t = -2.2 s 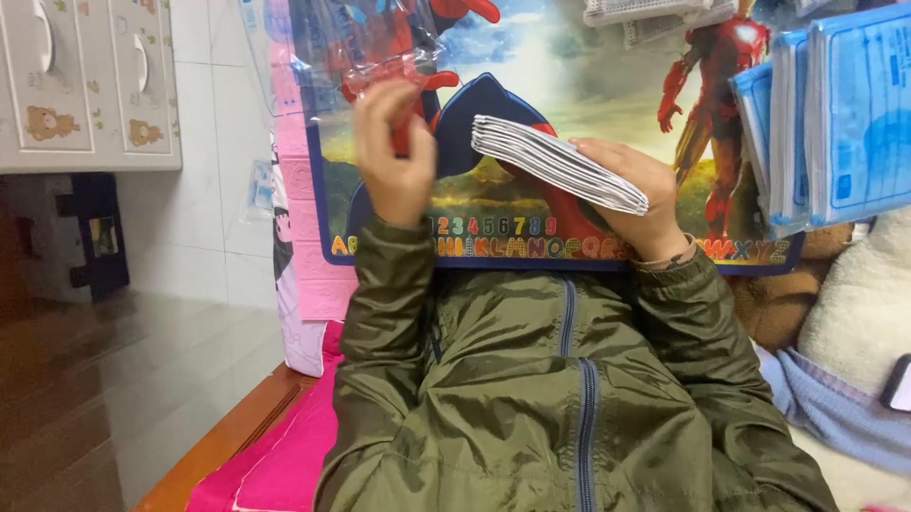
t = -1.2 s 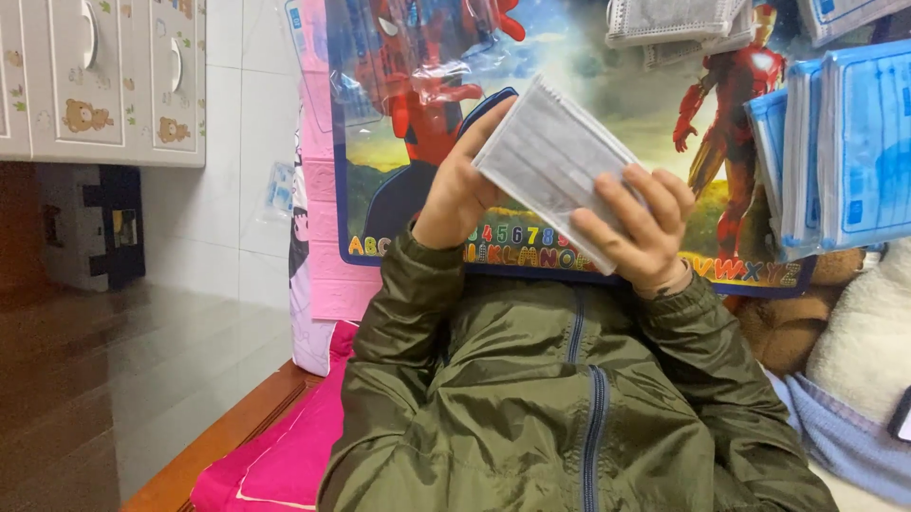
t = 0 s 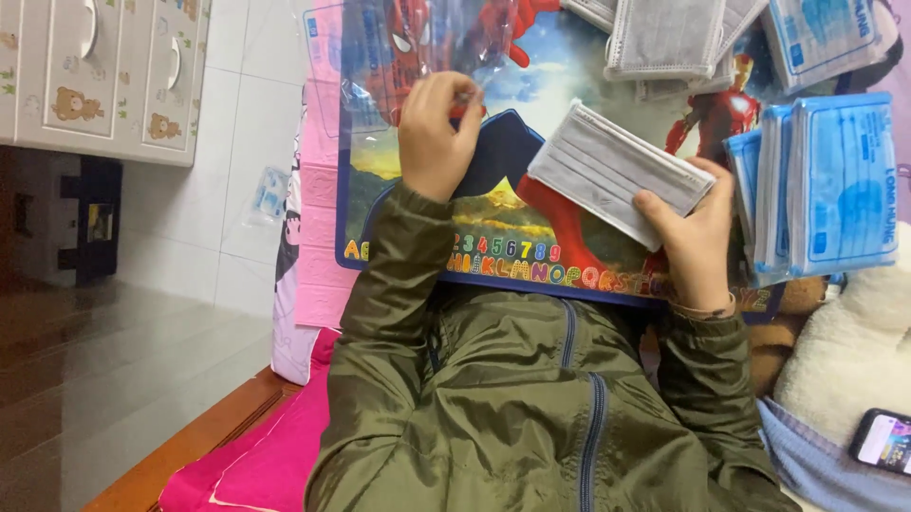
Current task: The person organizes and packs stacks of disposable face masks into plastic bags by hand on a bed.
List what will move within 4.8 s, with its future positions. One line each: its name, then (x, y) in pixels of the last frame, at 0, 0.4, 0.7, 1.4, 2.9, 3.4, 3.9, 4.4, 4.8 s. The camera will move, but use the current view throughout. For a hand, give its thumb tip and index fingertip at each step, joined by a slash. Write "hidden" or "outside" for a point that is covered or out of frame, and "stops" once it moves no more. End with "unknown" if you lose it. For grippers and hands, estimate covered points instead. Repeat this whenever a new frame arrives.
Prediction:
clear plastic bag with blue print: (444, 50) (471, 106) (520, 101) (533, 171) (529, 234) (520, 228) (527, 207) (489, 167) (463, 136)
left hand: (477, 101)/(473, 93) (455, 153)/(439, 143) (494, 173)/(455, 133) (527, 162)/(521, 149) (515, 161)/(519, 177) (523, 152)/(517, 164) (523, 144)/(503, 149) (500, 99)/(481, 105) (534, 190)/(524, 186)
right hand: (644, 202)/(689, 163) (639, 198)/(692, 151) (489, 223)/(517, 169) (551, 193)/(568, 168) (635, 194)/(595, 217) (570, 230)/(560, 229) (598, 241)/(581, 179) (585, 185)/(575, 196) (588, 172)/(574, 174)

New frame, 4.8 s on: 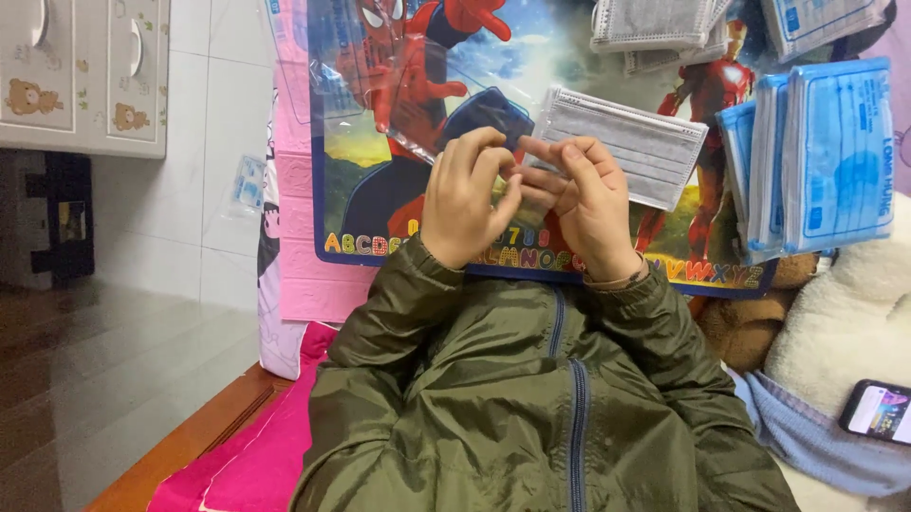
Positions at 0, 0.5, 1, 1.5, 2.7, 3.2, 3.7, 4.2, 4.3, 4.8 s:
stack of grey face masks: (621, 145) (621, 145) (621, 145) (621, 145) (626, 185) (591, 186) (577, 249) (585, 186) (575, 190) (569, 201)
clear plastic bag with blue print: (441, 114) (444, 101) (447, 87) (442, 71) (464, 57) (471, 63) (471, 62) (487, 78) (488, 76) (508, 68)
left hand: (519, 169)/(508, 165) (516, 168)/(525, 167) (491, 149)/(501, 126) (471, 138)/(496, 105) (524, 135)/(536, 106) (530, 131)/(545, 103) (519, 133)/(540, 88) (533, 146)/(557, 105) (529, 152)/(558, 109) (530, 146)/(570, 123)
right hand: (575, 148)/(561, 150) (568, 153)/(561, 154) (543, 158)/(555, 148) (595, 176)/(609, 155) (606, 177)/(636, 117) (582, 169)/(614, 129) (579, 229)/(558, 165) (594, 166)/(601, 101) (581, 170)/(587, 112) (565, 160)/(571, 114)

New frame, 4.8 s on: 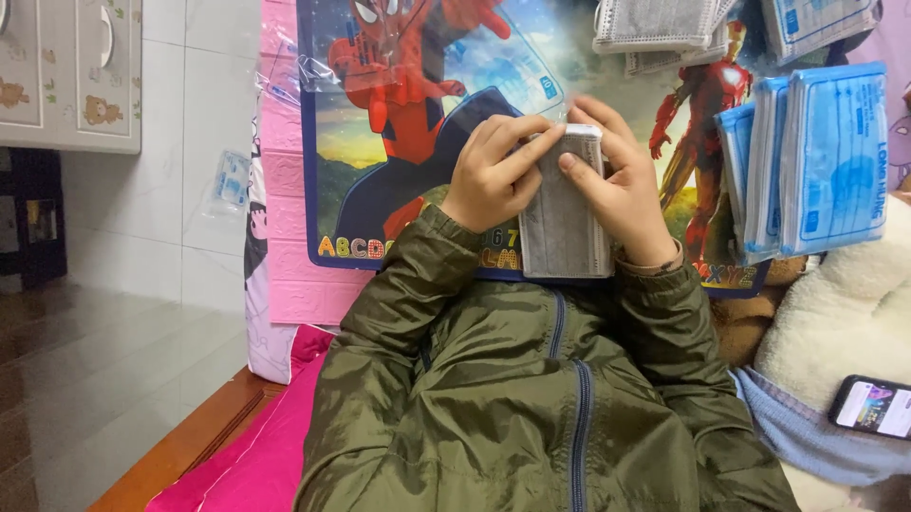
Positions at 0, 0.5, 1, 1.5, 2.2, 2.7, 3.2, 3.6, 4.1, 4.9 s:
stack of grey face masks: (565, 202) (561, 191) (572, 178) (584, 170) (546, 206) (550, 199) (546, 193) (548, 197) (558, 181) (542, 218)
clear plastic bag with blue print: (505, 68) (514, 72) (480, 63) (438, 63) (464, 71) (475, 69) (490, 63) (513, 56) (541, 51) (534, 76)
left hand: (526, 147)/(567, 125) (525, 141)/(552, 111) (507, 135)/(498, 100) (488, 133)/(472, 90) (496, 139)/(499, 104) (497, 120)/(492, 120) (515, 127)/(514, 115) (542, 141)/(539, 131) (525, 159)/(510, 97) (531, 214)/(545, 155)
right hand: (561, 161)/(568, 115) (570, 148)/(577, 114) (601, 139)/(605, 105) (620, 133)/(623, 101) (561, 158)/(554, 141) (564, 150)/(565, 132) (563, 149)/(559, 119) (563, 157)/(563, 125) (585, 148)/(593, 111) (660, 160)/(591, 153)

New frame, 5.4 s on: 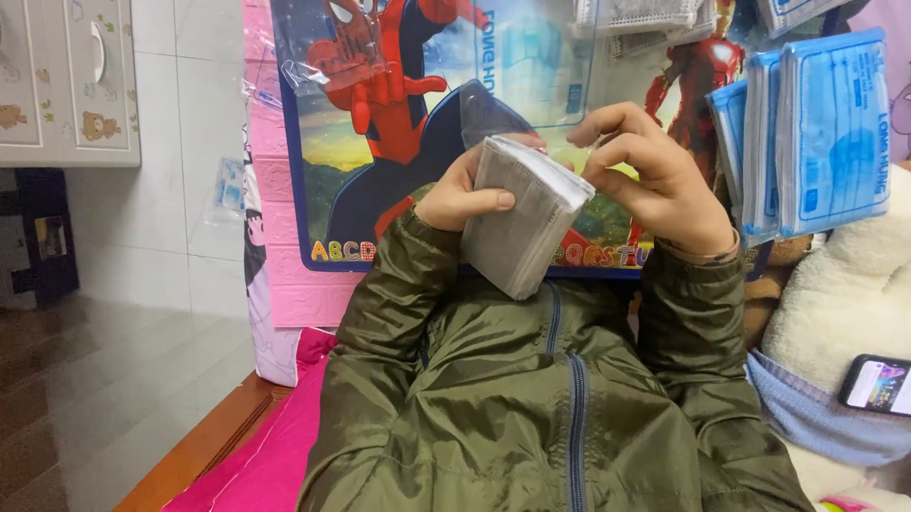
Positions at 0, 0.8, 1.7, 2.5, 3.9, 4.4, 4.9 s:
stack of grey face masks: (521, 216) (525, 195) (522, 200) (511, 192) (520, 175) (508, 205) (515, 182)
clear plastic bag with blue print: (527, 71) (530, 61) (526, 66) (488, 68) (491, 70) (458, 101) (497, 92)
left hand: (513, 202)/(531, 140) (519, 176)/(520, 111) (519, 171)/(507, 124) (502, 158)/(486, 130) (469, 147)/(473, 116) (478, 163)/(481, 150) (476, 157)/(505, 141)
right hand: (586, 170)/(582, 179) (582, 147)/(602, 115) (584, 139)/(589, 135) (559, 152)/(556, 144) (550, 161)/(543, 165) (536, 202)/(523, 185) (536, 171)/(533, 176)

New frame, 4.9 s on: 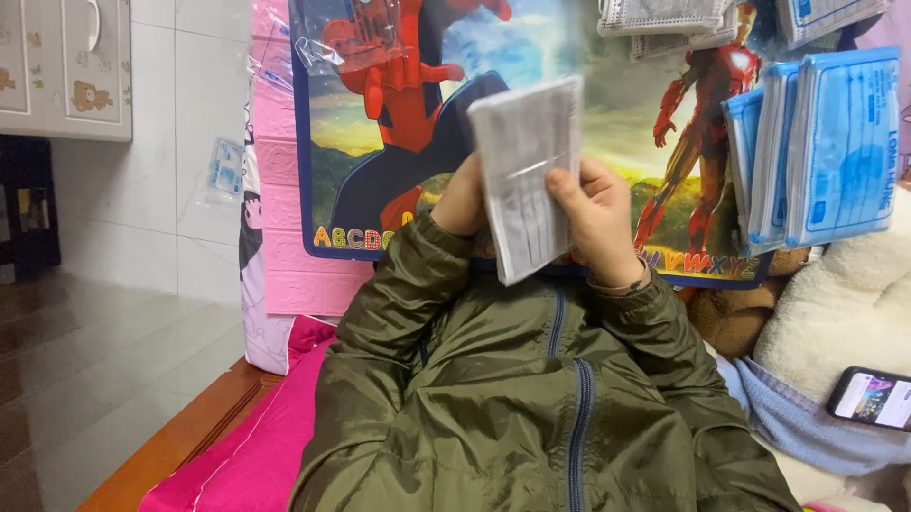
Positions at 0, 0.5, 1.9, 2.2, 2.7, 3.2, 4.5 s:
stack of grey face masks: (527, 179) (513, 145) (557, 78) (544, 69) (528, 63) (508, 52) (518, 55)
clear plastic bag with blue print: (515, 85) (507, 94) (557, 78) (544, 71) (528, 67) (509, 62) (519, 65)
left hand: (488, 151)/(517, 136) (481, 135)/(479, 100) (535, 169)/(529, 134) (532, 164)/(528, 122) (525, 152)/(513, 113) (517, 147)/(463, 80) (501, 167)/(486, 113)
right hand: (552, 169)/(547, 174) (538, 210)/(536, 158) (548, 171)/(594, 111) (561, 164)/(600, 105) (546, 161)/(583, 89) (555, 150)/(578, 100) (561, 127)/(563, 124)

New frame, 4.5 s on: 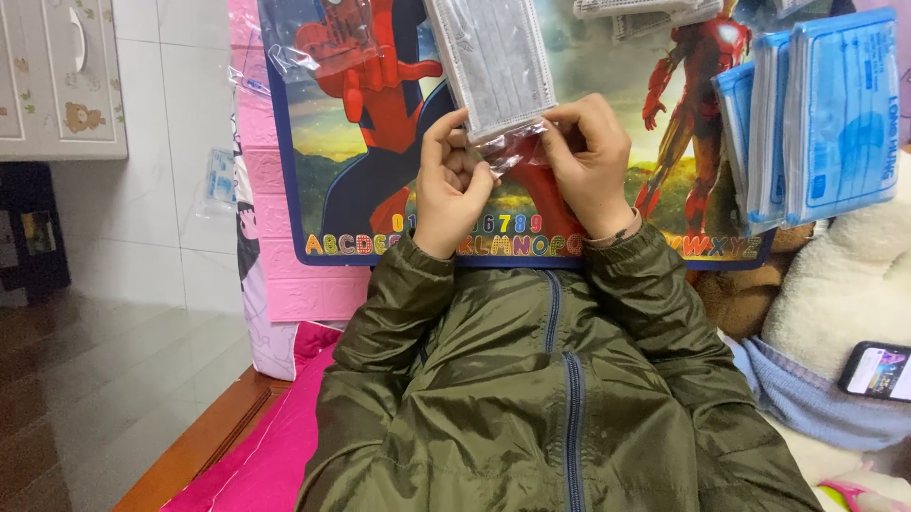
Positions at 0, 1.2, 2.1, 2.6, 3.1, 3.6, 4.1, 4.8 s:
stack of grey face masks: (491, 50) (503, 61) (507, 78) (505, 84) (501, 88) (499, 87) (494, 89) (494, 64)
clear plastic bag with blue print: (492, 60) (505, 69) (507, 78) (505, 84) (501, 88) (499, 87) (494, 89) (494, 64)
left hand: (484, 164)/(464, 111) (488, 171)/(490, 161) (503, 175)/(503, 182) (498, 183)/(498, 179) (484, 162)/(484, 166) (484, 159)/(482, 165) (478, 163)/(471, 151) (510, 136)/(504, 73)
right hand: (540, 119)/(542, 116) (538, 206)/(544, 167) (551, 164)/(562, 164) (550, 169)/(550, 165) (552, 168)/(557, 155) (555, 131)/(554, 135) (554, 133)/(568, 130) (495, 146)/(518, 73)

